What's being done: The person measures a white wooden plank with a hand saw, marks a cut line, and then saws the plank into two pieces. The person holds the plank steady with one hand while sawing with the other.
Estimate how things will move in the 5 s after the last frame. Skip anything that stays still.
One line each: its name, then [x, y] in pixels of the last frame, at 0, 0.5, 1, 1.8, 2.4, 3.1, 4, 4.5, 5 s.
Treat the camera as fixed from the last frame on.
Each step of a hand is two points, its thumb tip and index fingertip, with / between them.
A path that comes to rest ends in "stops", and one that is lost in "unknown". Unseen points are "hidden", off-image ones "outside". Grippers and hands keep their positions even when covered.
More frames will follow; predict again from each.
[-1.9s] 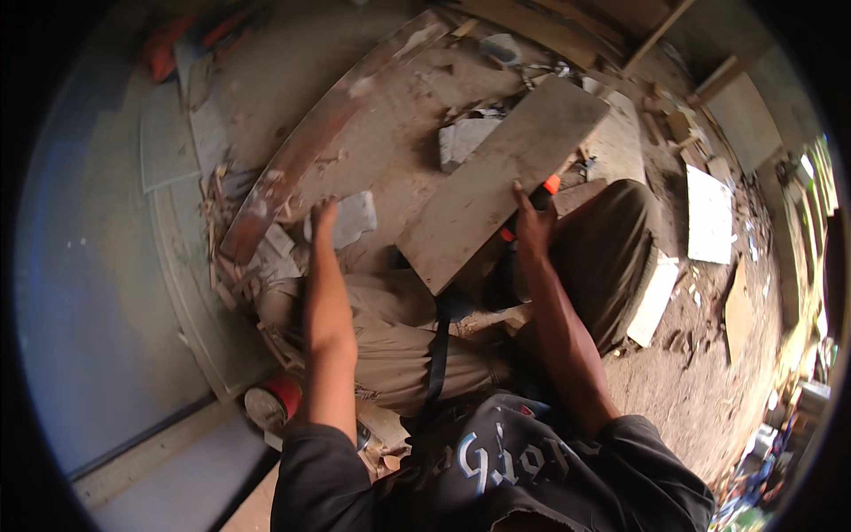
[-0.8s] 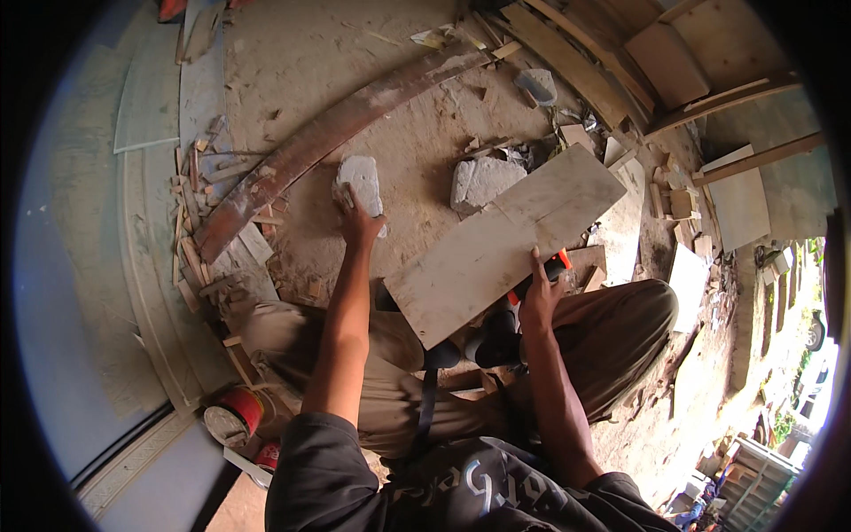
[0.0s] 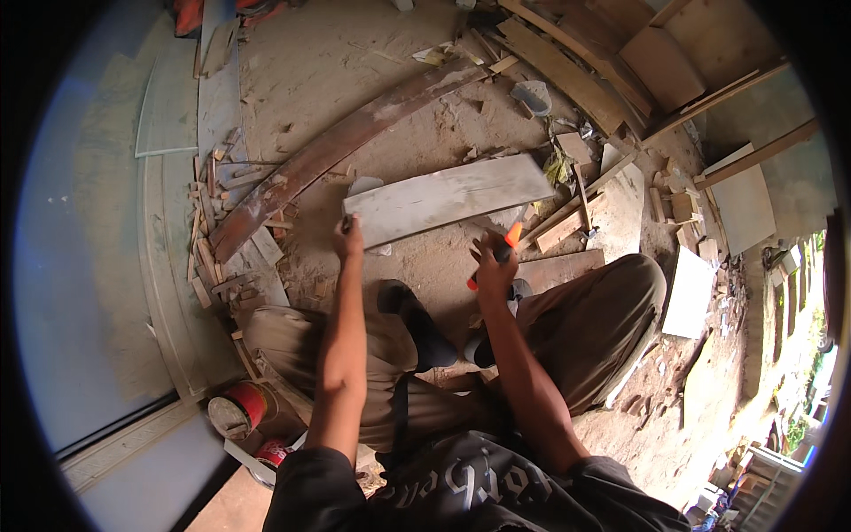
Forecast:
white wooden plank: [448, 197] [428, 201] [426, 207] stops
hand saw with orange handle: [515, 231] [519, 247] [457, 257] [463, 278] [456, 290] [453, 253] [450, 247] [453, 247] [432, 196]
left hand: [356, 211]/[349, 218] [376, 213]/[351, 197] [412, 207]/[398, 185] [406, 199]/[393, 185] [405, 199]/[395, 183] [410, 197]/[401, 185] [409, 198]/[401, 186] [411, 199]/[403, 186] [413, 194]/[404, 180]
right hand: [485, 235]/[487, 235] [498, 277]/[498, 288] [455, 288]/[460, 299] [461, 300]/[465, 315] [453, 314]/[457, 325] [451, 273]/[457, 284] [449, 263]/[448, 270] [456, 266]/[449, 270] [428, 228]/[431, 237]

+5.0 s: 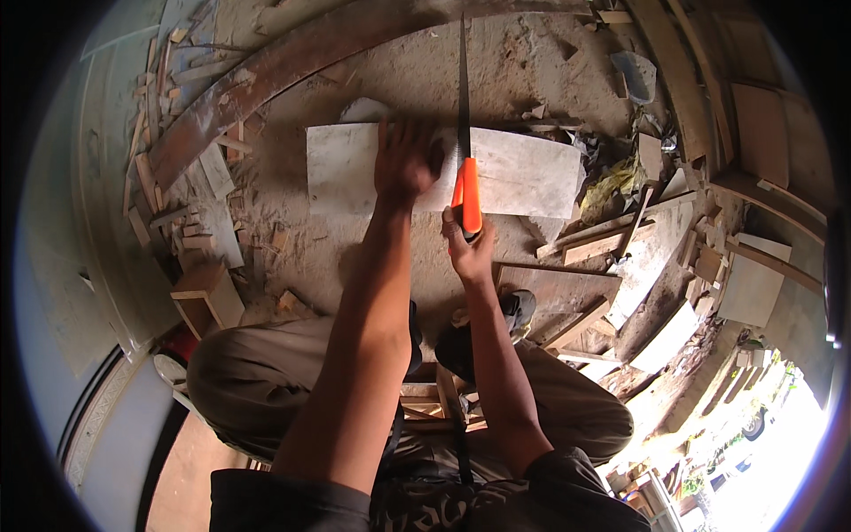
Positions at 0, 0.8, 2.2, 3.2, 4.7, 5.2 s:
white wooden plank: [448, 169] [443, 138] [430, 184] stops
hand saw with orange handle: [468, 165] [483, 264] [455, 310] [456, 266] [462, 245] [459, 213]
left hand: [440, 144]/[433, 120] [433, 115]/[416, 92] [417, 146]/[409, 137] [425, 148]/[412, 137] [426, 148]/[414, 137] [419, 152]/[415, 139]
right hand: [447, 211]/[448, 224] [468, 306]/[472, 309] [438, 359]/[438, 375] [436, 317]/[436, 336] [446, 307]/[445, 329] [440, 264]/[444, 287]

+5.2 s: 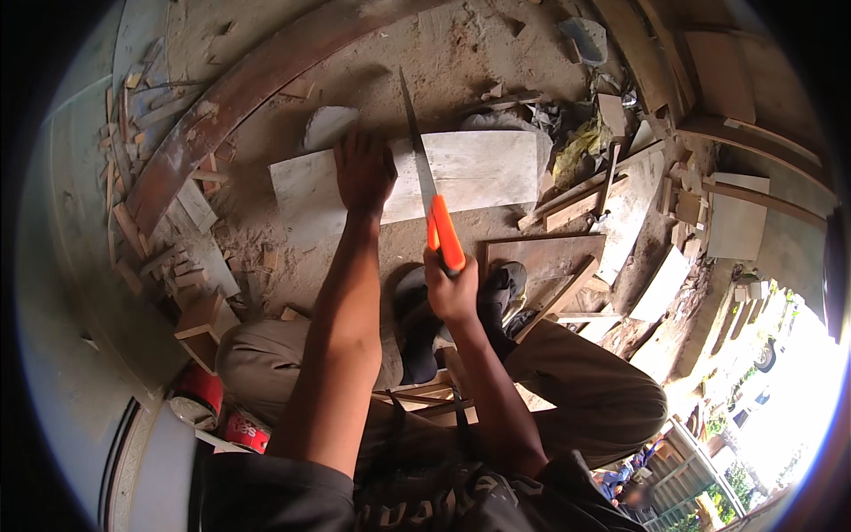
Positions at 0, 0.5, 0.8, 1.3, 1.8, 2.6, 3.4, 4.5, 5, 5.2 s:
hand saw with orange handle: [436, 201] [442, 259] [438, 214] [433, 183] [451, 298] [445, 236] [433, 205] [451, 300] [440, 256] [447, 306]
right hand: [427, 252]/[436, 273] [439, 309]/[438, 316] [428, 266]/[430, 281] [423, 238]/[429, 258] [445, 341]/[448, 349] [439, 293]/[437, 293] [425, 269]/[427, 274] [447, 356]/[445, 354] [434, 302]/[440, 321] [442, 353]/[442, 354]

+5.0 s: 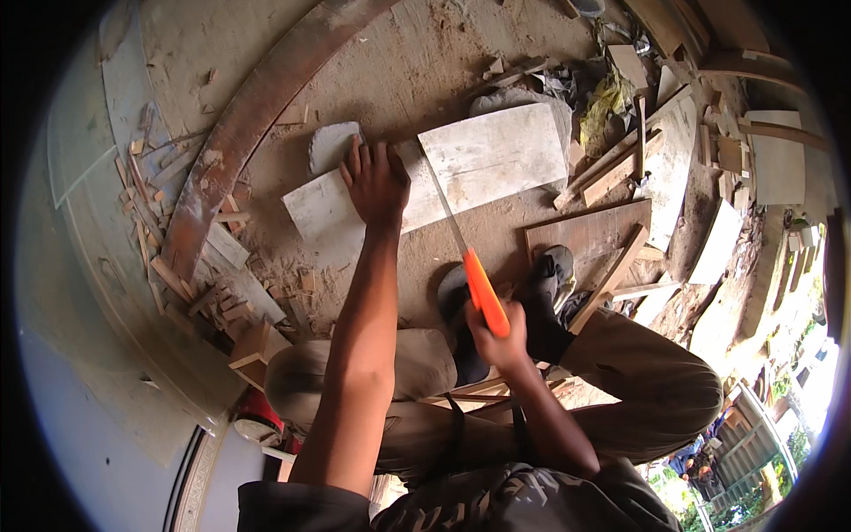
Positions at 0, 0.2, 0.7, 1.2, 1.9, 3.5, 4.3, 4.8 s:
hand saw with orange handle: [469, 255] [486, 306] [502, 340] [491, 307] [453, 192] [444, 180] [488, 311] [463, 221]
right hand: [470, 306]/[479, 324] [485, 356]/[485, 357] [501, 380]/[501, 377] [486, 352]/[493, 355] [448, 244]/[465, 263] [436, 234]/[449, 247] [479, 339]/[487, 349] [459, 266]/[468, 279]

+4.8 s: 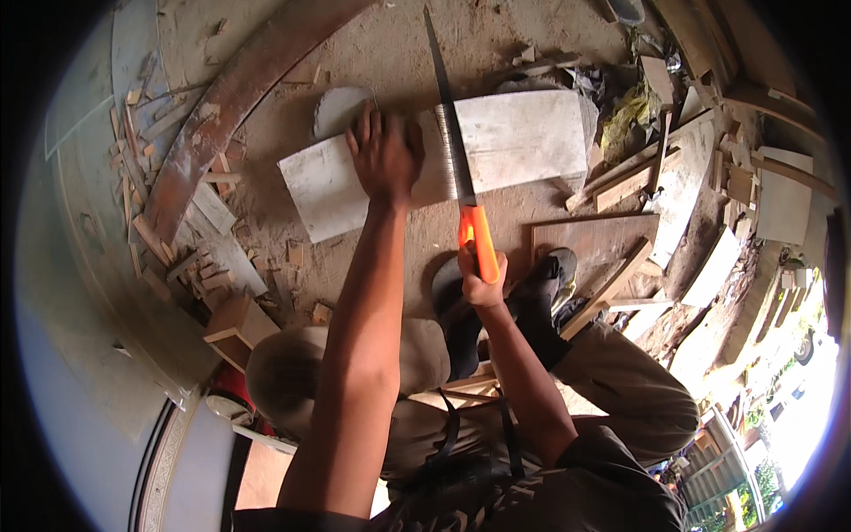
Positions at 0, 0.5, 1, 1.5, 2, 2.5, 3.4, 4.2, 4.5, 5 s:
white wooden plank: [432, 154] [436, 150] [435, 148] [452, 158] [453, 230] [453, 230] [437, 134] [441, 141] stops
hand saw with orange handle: [471, 210] [511, 291] [602, 336] [592, 326] [509, 363] [491, 381] [486, 304] [498, 310] [482, 258] [494, 268]
left hand: [408, 124]/[393, 116] [431, 129]/[393, 106] [475, 203]/[478, 164] [462, 199]/[460, 171] [393, 245]/[387, 220] [385, 297]/[368, 251] [414, 86]/[400, 94] stops
right hand: [461, 258]/[468, 272] [502, 347]/[504, 357] [570, 392]/[566, 395] [545, 386]/[537, 385] [468, 407]/[471, 384] [466, 411]/[465, 391] [480, 362]/[482, 359] [488, 351]/[488, 358] [476, 323]/[478, 334] [481, 306]/[484, 321]

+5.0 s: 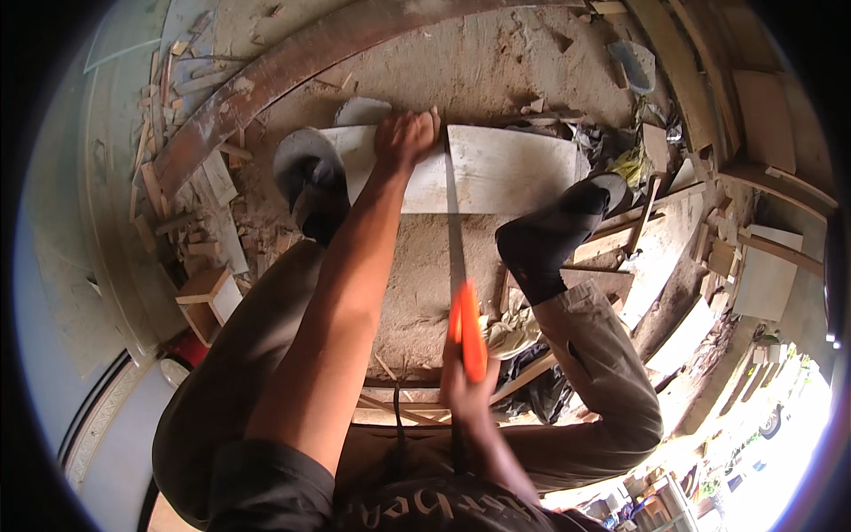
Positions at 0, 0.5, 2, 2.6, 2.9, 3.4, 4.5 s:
white wooden plank: [443, 169] [433, 167] [450, 153] [448, 152] [444, 152] [441, 150] [453, 150]
hand saw with orange handle: [464, 289] [447, 236] [458, 304] [455, 313] [443, 243] [445, 251] [465, 335]
left hand: [423, 114]/[415, 123] [417, 115]/[407, 124] [415, 165]/[405, 120] [415, 165]/[406, 119] [415, 162]/[407, 120] [414, 164]/[404, 116] [421, 164]/[411, 111]
right hand: [446, 321]/[446, 336] [437, 308]/[437, 310] [442, 356]/[443, 356] [444, 345]/[445, 357] [435, 306]/[438, 311] [436, 310]/[439, 320] [452, 371]/[452, 375]

